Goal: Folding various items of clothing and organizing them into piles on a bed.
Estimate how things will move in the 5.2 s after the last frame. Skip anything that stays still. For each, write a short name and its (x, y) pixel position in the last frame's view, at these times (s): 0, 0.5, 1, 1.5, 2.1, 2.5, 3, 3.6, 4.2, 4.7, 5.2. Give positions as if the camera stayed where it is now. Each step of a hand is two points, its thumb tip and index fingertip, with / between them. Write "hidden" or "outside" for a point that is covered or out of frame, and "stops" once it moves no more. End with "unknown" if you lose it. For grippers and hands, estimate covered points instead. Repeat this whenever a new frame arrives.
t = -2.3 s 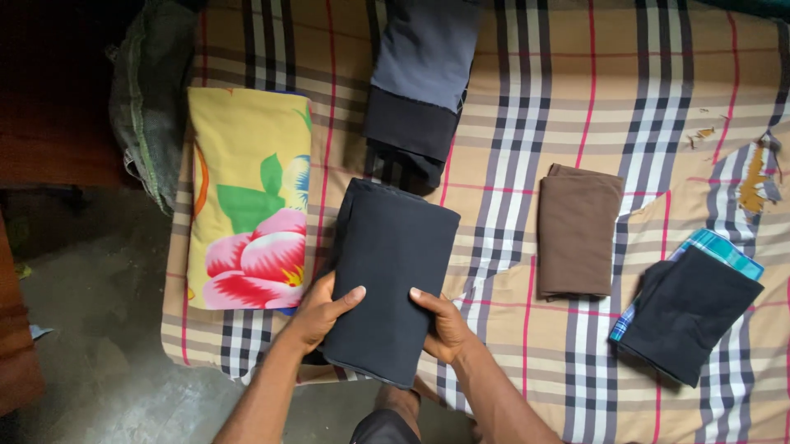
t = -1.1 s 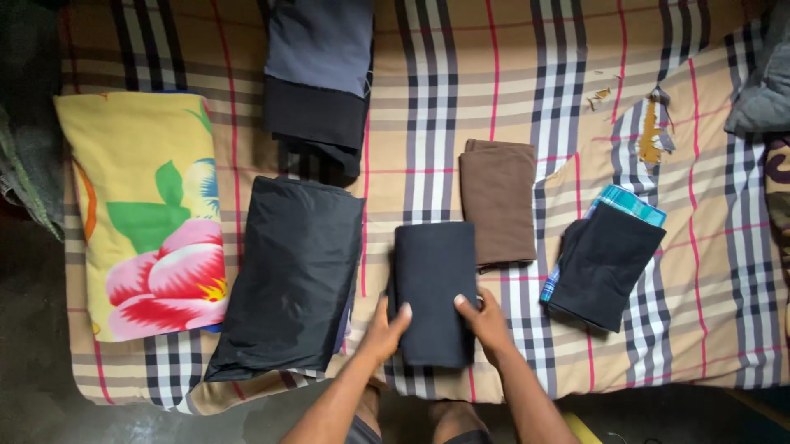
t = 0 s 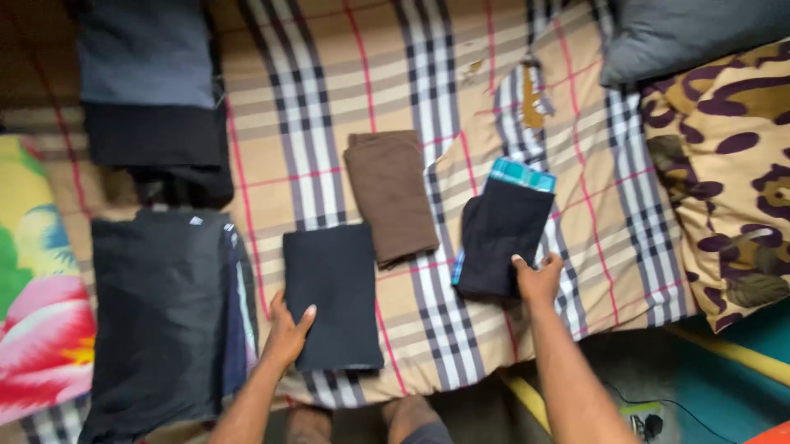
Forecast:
small black folded garment: (504, 241) (504, 247) (431, 304) (405, 324) (495, 291) (533, 262) (527, 257) stops
teal plaid folded cloth: (522, 176) (528, 184) (507, 244) (515, 23) (446, 29) stops
shiny black folded garment: (157, 323) (157, 323) (157, 323) (157, 323) (157, 323) (157, 323) (157, 323) (153, 352) (286, 376) (286, 256) (311, 129)
left hand: (312, 309)/(280, 290) (364, 294)/(352, 264) (409, 306)/(424, 303) (385, 346)/(395, 321) (457, 316)/(449, 264) (412, 364)/(412, 334) (191, 365)/(186, 350) (130, 360)/(149, 338) (262, 400)/(274, 354) (264, 240)/(285, 225) (283, 114)/(307, 128)
right hand: (518, 261)/(550, 254) (509, 258)/(514, 251) (515, 258)/(526, 257) (528, 30)/(501, 18) (520, 309)/(503, 284) (531, 296)/(566, 270) (477, 283)/(494, 253) (178, 358)/(196, 327) (339, 409)/(324, 356) (375, 315)/(365, 272) (420, 268)/(406, 237)

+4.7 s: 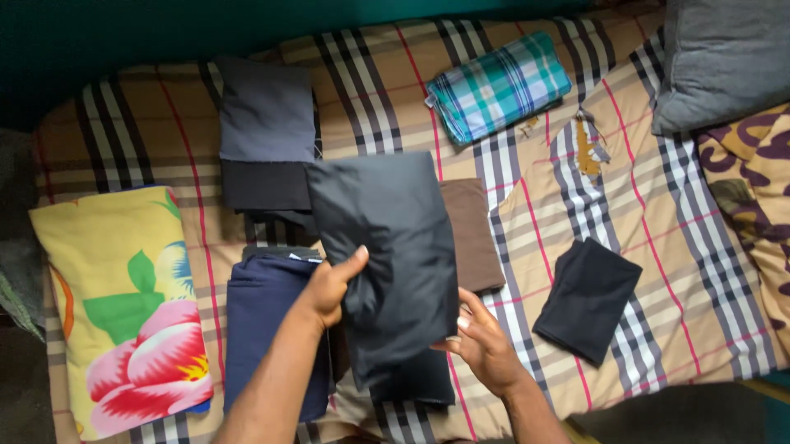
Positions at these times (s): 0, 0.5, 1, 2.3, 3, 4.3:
shiny black folded garment: (385, 265) (408, 162) (412, 192) (290, 122) (287, 160) (287, 160)
grey-blue garment with black band: (267, 136) (267, 136) (281, 126) (168, 253) (399, 292) (533, 310)
left hand: (365, 252)/(376, 243) (388, 149)/(399, 161) (273, 134)/(241, 123) (170, 290)/(168, 261) (367, 341)/(382, 306) (494, 346)/(496, 324)
right hand: (463, 320)/(447, 285) (499, 282)/(479, 257) (466, 223)/(443, 198) (349, 148)/(342, 142) (456, 288)/(434, 285) (572, 307)/(540, 280)

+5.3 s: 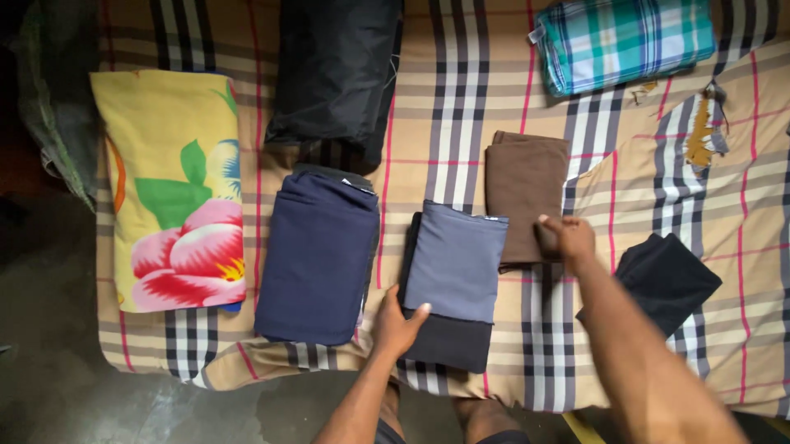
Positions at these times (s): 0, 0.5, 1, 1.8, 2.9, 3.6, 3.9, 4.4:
grey-blue garment with black band: (454, 284) (410, 230) stops
brown folded garment: (526, 197) (526, 267) (460, 290) (434, 282) stops
navy folded garment: (317, 259) (317, 259) (317, 259) (317, 259) (292, 305) (282, 315) (269, 201) (331, 28)
left hand: (424, 304)/(395, 282) (414, 295)/(394, 281) (418, 320)/(399, 293) (362, 325)/(365, 306) (246, 265)/(272, 252) (245, 315)/(259, 293) (195, 177)/(198, 141) (306, 236)/(297, 223)
right hand: (547, 216)/(565, 216) (562, 302)/(544, 282) (491, 313)/(504, 293) (405, 275)/(438, 243) (316, 297)/(301, 286) (301, 301)/(307, 283) (305, 214)/(320, 178) (357, 48)/outside

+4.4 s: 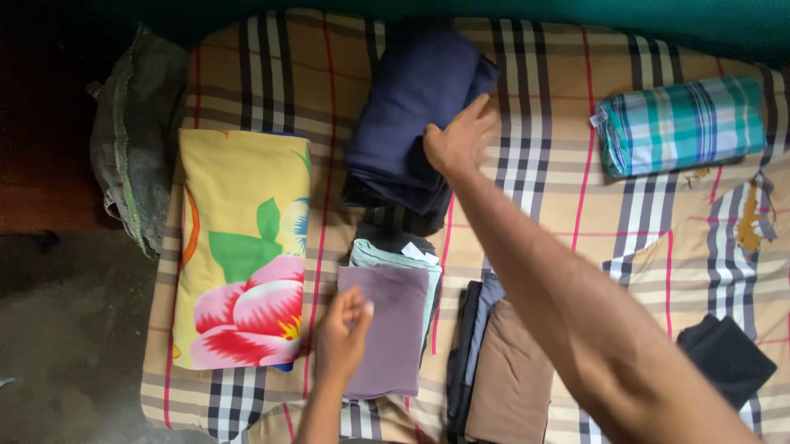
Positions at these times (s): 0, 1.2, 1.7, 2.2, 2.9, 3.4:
navy folded garment: (417, 113) (410, 137) stops
mauve folded garment: (383, 331) (370, 328) (371, 364) (510, 382) (494, 381) (499, 369)
mint green folded garment: (397, 259) (397, 259) (397, 259) (397, 259) (367, 331) (363, 317)
left hand: (370, 308)/(357, 291) (344, 310)/(336, 297) (359, 344)/(346, 319) (485, 425)/(472, 393) (357, 340)/(341, 321) (323, 324)/(315, 311)
right hand: (432, 128)/(491, 92) (398, 340)/(411, 321) (385, 369)/(379, 353) (531, 403)/(544, 379) (482, 424)/(506, 380) (375, 330)/(401, 319)

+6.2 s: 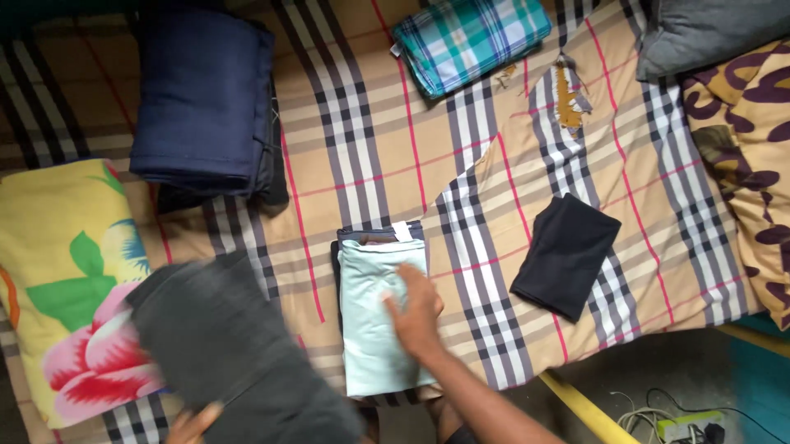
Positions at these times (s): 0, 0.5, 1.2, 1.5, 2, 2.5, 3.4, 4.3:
small black folded garment: (565, 257) (565, 257) (565, 257) (565, 257) (564, 254) (470, 206) (192, 65) (229, 241)
shiny black folded garment: (204, 197) (204, 197) (204, 197) (204, 197) (204, 197) (204, 197) (204, 197) (181, 239)
navy folded garment: (201, 101) (201, 101) (201, 101) (201, 101) (201, 101) (201, 101) (201, 101) (254, 321)
mint green folded garment: (384, 317) (394, 297) stops
dark grey folded jeans: (241, 358) (505, 199) (491, 22) (483, 32) stops
left hand: (243, 424)/(250, 403) (419, 245)/(421, 243) (401, 250)/(401, 250) (404, 255)/(404, 253) (401, 253)/(402, 248) (417, 278)/(416, 265) (175, 199)/(177, 189) (225, 268)/(249, 260)
right hand: (385, 298)/(402, 269) (525, 227)/(505, 210) (473, 68)/(479, 77) (558, 171)/(561, 162) (574, 265)/(571, 259) (503, 224)/(475, 211) (241, 84)/(282, 74) (245, 256)/(273, 230)

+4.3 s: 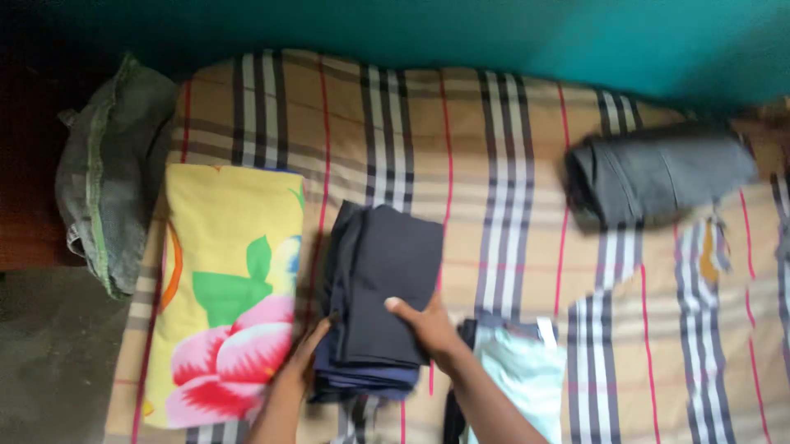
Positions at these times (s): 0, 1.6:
charcoal folded garment: (457, 395) outside
small black folded garment: (390, 284) (401, 364)
shiny black folded garment: (333, 265) (336, 384)
grey-blue garment with black band: (500, 323) outside
navy folded garment: (364, 372) (376, 439)
mint green folded garment: (518, 382) outside
left hand: (328, 303)/(341, 300) outside
right hand: (389, 301)/(408, 281) outside

